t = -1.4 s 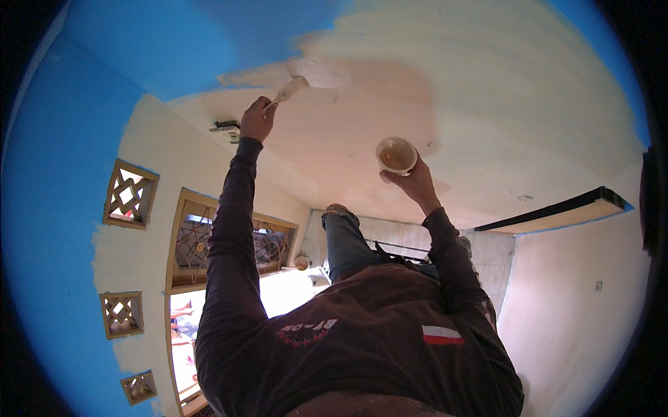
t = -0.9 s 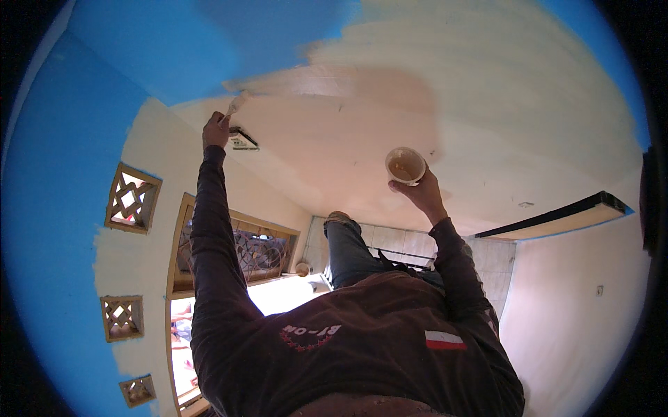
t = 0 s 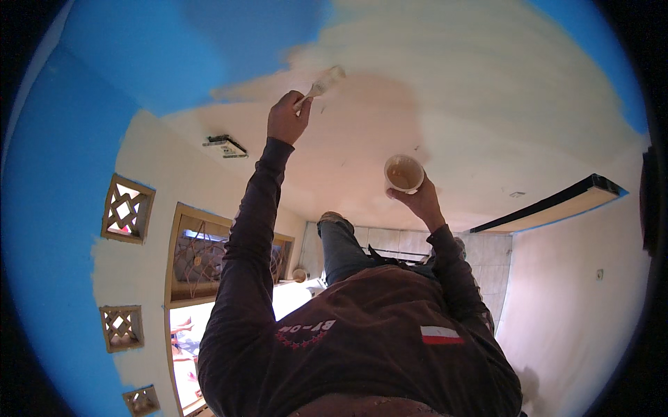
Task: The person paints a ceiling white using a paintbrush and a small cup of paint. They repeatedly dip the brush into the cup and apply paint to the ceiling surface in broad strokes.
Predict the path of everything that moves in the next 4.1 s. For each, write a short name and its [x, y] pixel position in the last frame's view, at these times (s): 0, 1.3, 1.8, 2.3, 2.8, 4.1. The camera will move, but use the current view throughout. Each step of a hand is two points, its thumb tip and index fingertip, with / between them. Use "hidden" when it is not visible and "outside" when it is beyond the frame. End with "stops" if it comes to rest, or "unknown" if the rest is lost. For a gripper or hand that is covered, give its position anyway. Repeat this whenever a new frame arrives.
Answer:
paint-covered flat paintbrush: [318, 88] [204, 109] [316, 101] [271, 96] [216, 113] [296, 65]
small plastic paint cup: [404, 175] [406, 181] [410, 185] [410, 186] [410, 187] [417, 184]
left hand: [308, 100]/[301, 101] [197, 125]/[193, 128] [304, 112]/[297, 110] [261, 108]/[255, 108] [210, 122]/[205, 124] [292, 72]/[283, 73]

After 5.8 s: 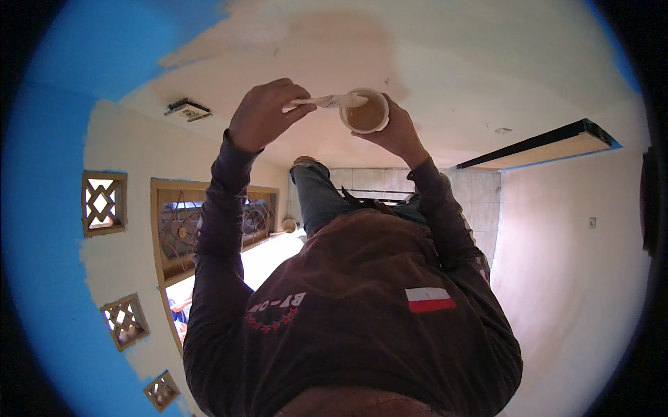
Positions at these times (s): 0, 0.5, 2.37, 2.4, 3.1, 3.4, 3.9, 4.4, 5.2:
paint-covered flat paintbrush: [330, 101] [353, 113] [334, 112] [334, 114] [309, 95] [284, 73] [255, 12] [232, 9] [145, 65]
small plastic paint cup: [364, 112] [361, 120] [367, 114] [366, 114] [346, 95] [326, 72] [304, 37] [308, 32] [327, 43]
left hand: [312, 109]/[304, 100] [349, 111]/[344, 104] [311, 116]/[305, 119] [311, 117]/[306, 119] [283, 100]/[285, 104] [261, 83]/[264, 89] [240, 24]/[245, 27] [218, 22]/[216, 23] [139, 77]/[135, 81]
right hand: [355, 133]/[367, 96] [353, 137]/[362, 102] [356, 136]/[366, 100] [356, 135]/[366, 99] [336, 118]/[345, 79] [316, 98]/[327, 61] [293, 59]/[306, 29] [298, 54]/[312, 24] [316, 66]/[329, 34]

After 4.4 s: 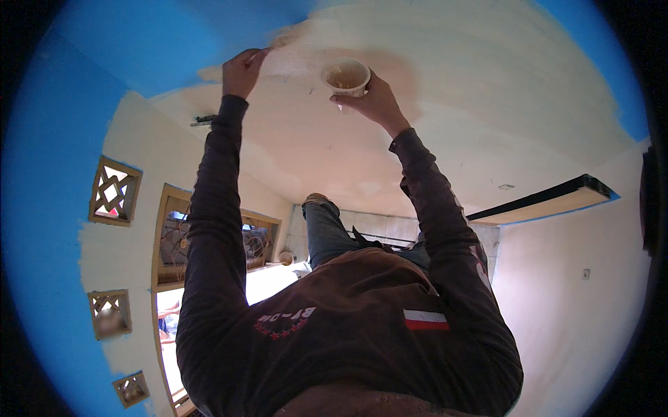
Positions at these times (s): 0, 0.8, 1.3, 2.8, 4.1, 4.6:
paint-covered flat paintbrush: [280, 42] [184, 73] [263, 63] [186, 77] [231, 56] [182, 78]
small plastic paint cup: [345, 79] [361, 93] [359, 106] [361, 118] [361, 129] [370, 132]
left hand: [265, 52]/[262, 51] [177, 83]/[171, 86] [246, 72]/[245, 71] [179, 91]/[176, 95] [219, 64]/[216, 65] [175, 89]/[169, 92]
right hand: [334, 100]/[349, 72] [349, 113]/[363, 84] [348, 126]/[361, 99] [351, 138]/[365, 107] [351, 150]/[365, 119] [360, 152]/[373, 121]

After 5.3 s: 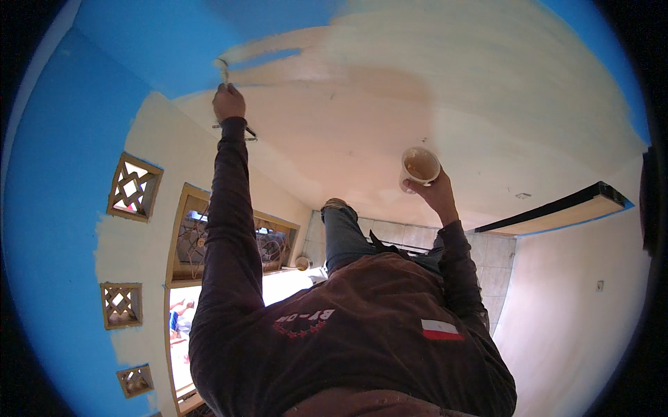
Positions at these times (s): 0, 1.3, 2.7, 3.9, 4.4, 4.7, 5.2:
paint-covered flat paintbrush: [225, 74] [301, 47] [348, 79] [213, 87] [267, 98] [283, 75] [248, 67]
small plastic paint cup: [420, 168] [426, 173] [430, 186] [429, 187] [427, 175] [424, 181] [423, 183]
left hand: [232, 84]/[228, 87] [289, 60]/[283, 58] [335, 91]/[330, 87] [208, 98]/[204, 98] [259, 119]/[258, 116] [271, 93]/[270, 90] [236, 80]/[233, 78]
right hand: [407, 182]/[421, 159] [413, 187]/[427, 163] [418, 200]/[431, 177] [416, 200]/[430, 177] [412, 191]/[431, 163] [410, 198]/[426, 170] [410, 198]/[426, 172]

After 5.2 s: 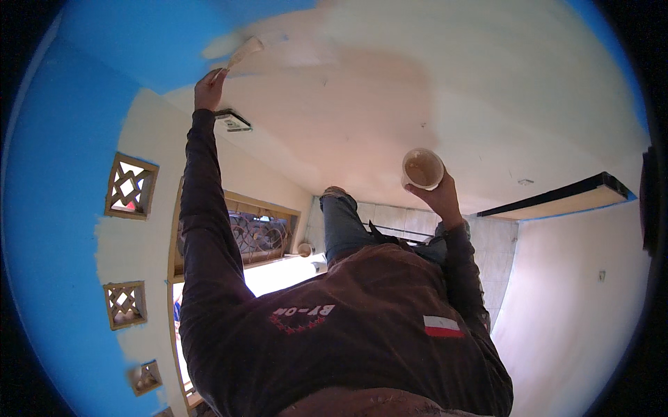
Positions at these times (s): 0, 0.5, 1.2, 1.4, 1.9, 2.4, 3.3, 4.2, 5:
paint-covered flat paintbrush: [237, 57] [196, 76] [222, 66] [242, 61] [294, 60] [270, 53] [184, 90] [303, 56] [233, 70]
small plastic paint cup: [422, 170] [423, 172] [430, 179] [428, 179] [431, 181] [431, 183] [433, 181] [432, 187] [438, 188]
left hand: [225, 72]/[222, 69] [193, 88]/[188, 87] [228, 75]/[224, 82] [251, 71]/[246, 78] [294, 77]/[287, 82] [257, 64]/[254, 64] [186, 96]/[185, 103] [304, 77]/[298, 79] [229, 79]/[224, 80]
right hand: [408, 186]/[425, 159] [410, 187]/[425, 161] [417, 193]/[432, 169] [414, 195]/[428, 171] [417, 195]/[431, 173] [418, 197]/[431, 175] [420, 196]/[434, 173] [418, 202]/[433, 178] [424, 201]/[440, 181]

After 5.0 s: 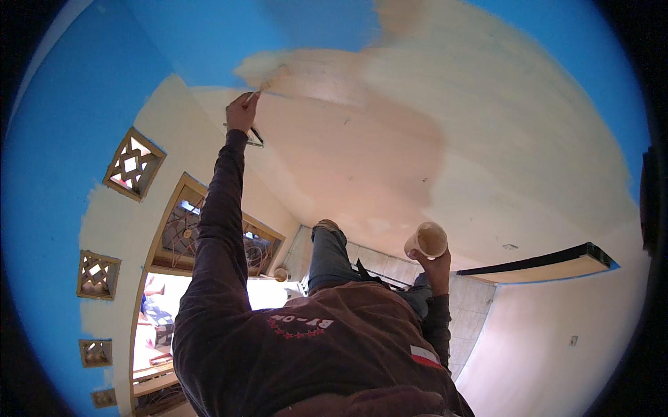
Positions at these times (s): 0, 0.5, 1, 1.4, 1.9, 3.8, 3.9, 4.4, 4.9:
paint-covered flat paintbrush: [265, 85] [215, 94] [303, 97] [371, 110] [375, 120] [295, 92] [308, 95] [282, 88] [241, 88]
small plastic paint cup: [428, 241] [427, 241] [421, 242] [424, 249] stops
left hand: [259, 93]/[253, 92] [219, 101]/[217, 106] [309, 112]/[304, 111] [377, 130]/[369, 125] [377, 126]/[373, 122] [301, 107]/[296, 109] [310, 116]/[304, 112] [270, 98]/[267, 98] [235, 94]/[232, 93]
right hand: [413, 251]/[430, 234] [411, 251]/[428, 234] [406, 252]/[422, 234] [409, 260]/[426, 242] stops

